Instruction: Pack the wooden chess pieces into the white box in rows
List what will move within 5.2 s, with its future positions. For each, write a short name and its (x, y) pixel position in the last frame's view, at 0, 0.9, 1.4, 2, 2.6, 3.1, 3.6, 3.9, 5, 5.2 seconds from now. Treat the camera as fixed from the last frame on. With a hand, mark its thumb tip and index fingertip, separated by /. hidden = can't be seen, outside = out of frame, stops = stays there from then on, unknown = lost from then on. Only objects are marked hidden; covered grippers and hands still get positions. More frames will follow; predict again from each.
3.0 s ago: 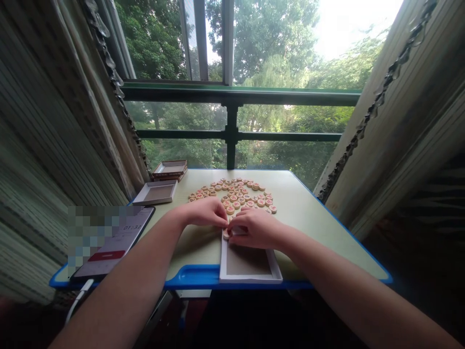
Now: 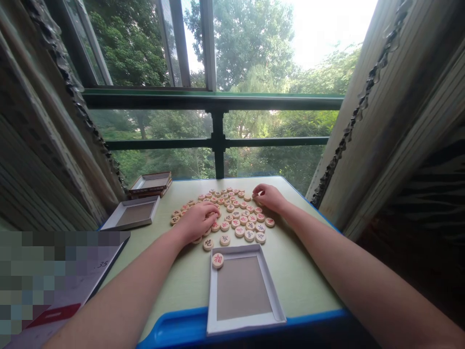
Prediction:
right hand: (256, 196)/(252, 193) (250, 192)/(247, 197) (250, 191)/(247, 198) (251, 192)/(247, 193) (259, 201)/(256, 199) (252, 196)/(243, 196) (246, 200)/(245, 197) (250, 197)/(242, 195) (247, 192)/(246, 190) (246, 191)/(246, 192)

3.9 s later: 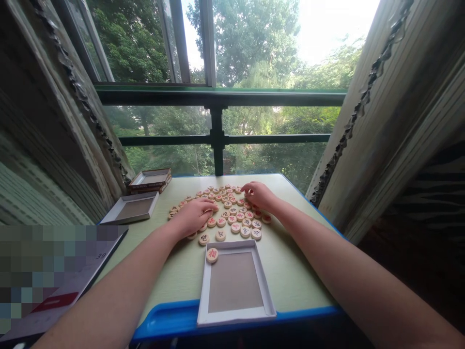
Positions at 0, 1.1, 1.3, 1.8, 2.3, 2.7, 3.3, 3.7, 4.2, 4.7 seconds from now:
round wooden chess piece with red character: hidden hidden hidden hidden hidden (244, 194) (223, 229) (222, 266) (223, 268) (212, 273)
left hand: (213, 210)/(219, 210) (213, 210)/(217, 212) (211, 206)/(215, 208) (202, 201)/(207, 205) (226, 232)/(225, 235) (220, 232)/(221, 235) (211, 245)/(208, 245) (203, 247)/(198, 251) (208, 258)/(198, 252) (207, 248)/(200, 251)
right hand: (249, 194)/(241, 191) (246, 189)/(245, 187) (245, 188)/(244, 189) (250, 190)/(245, 191) (239, 202)/(240, 201) (243, 194)/(242, 194) (226, 231)/(222, 229) (229, 269)/(221, 265) (227, 271)/(225, 258) (218, 276)/(219, 264)

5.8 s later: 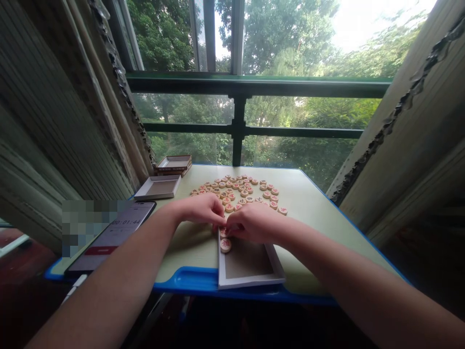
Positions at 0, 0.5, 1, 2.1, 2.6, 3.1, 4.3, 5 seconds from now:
left hand: (224, 224)/(220, 228) (223, 224)/(219, 227) (224, 225)/(219, 228) (228, 199)/(228, 199) (227, 196)/(227, 198) (225, 187)/(217, 179) (216, 205)/(209, 179) (220, 189)/(212, 180)
right hand: (232, 232)/(229, 231) (229, 234)/(226, 231) (229, 244)/(226, 234) (248, 197)/(246, 198) (242, 203)/(240, 202) (250, 193)/(257, 183) (254, 210)/(251, 209) (261, 203)/(251, 200)

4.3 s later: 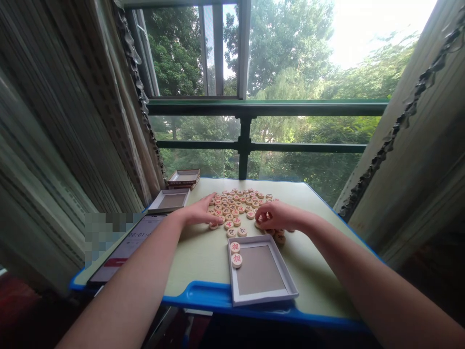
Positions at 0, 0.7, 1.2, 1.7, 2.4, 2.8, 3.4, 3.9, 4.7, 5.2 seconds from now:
left hand: (224, 220)/(217, 194) (228, 204)/(220, 194) (230, 210)/(227, 202) (245, 214)/(244, 212) (238, 210)/(237, 208) (238, 207)/(239, 212) (231, 209)/(240, 206) (232, 210)/(241, 205) (228, 209)/(238, 205) (224, 210)/(236, 201)
right hand: (261, 225)/(258, 224) (268, 218)/(258, 214) (261, 209)/(259, 206) (260, 205)/(257, 201) (263, 206)/(258, 203) (260, 198)/(257, 196) (266, 201)/(264, 200) (272, 200)/(269, 200) (281, 208)/(270, 205) (279, 206)/(268, 203)

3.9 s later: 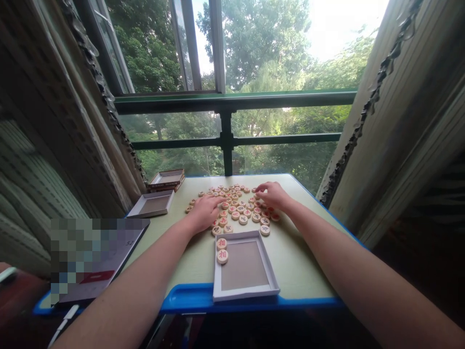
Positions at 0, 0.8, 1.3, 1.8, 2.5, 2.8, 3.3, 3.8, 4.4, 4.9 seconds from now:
left hand: (217, 207)/(227, 202) (213, 207)/(224, 201) (209, 208)/(222, 197) (210, 205)/(223, 197) (209, 189)/(214, 193) (211, 190)/(214, 197) (205, 186)/(207, 197) (198, 183)/(202, 194) (202, 185)/(204, 196) (206, 189)/(208, 197)
right hand: (257, 193)/(254, 194) (265, 200)/(255, 198) (264, 198)/(253, 197) (264, 193)/(257, 190) (269, 196)/(267, 196) (269, 195)/(273, 200) (249, 189)/(248, 188) (238, 192)/(237, 193) (242, 187)/(240, 187) (239, 188)/(236, 187)

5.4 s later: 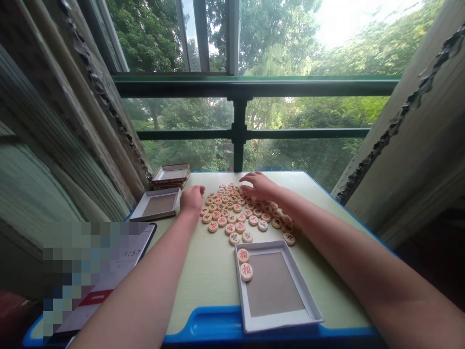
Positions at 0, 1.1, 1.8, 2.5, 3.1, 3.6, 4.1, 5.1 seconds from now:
left hand: (198, 189)/(205, 187) (218, 200)/(222, 199) (219, 199)/(217, 201) (236, 209)/(235, 209) (245, 215)/(244, 213) (255, 218)/(257, 219) (252, 214)/(253, 217) (234, 202)/(235, 202)
right hand: (241, 187)/(239, 182) (234, 195)/(231, 196) (235, 208)/(228, 200) (259, 219)/(263, 209) (265, 206)/(262, 203) (294, 210)/(287, 208) (287, 205)/(280, 202) (272, 194)/(267, 192)

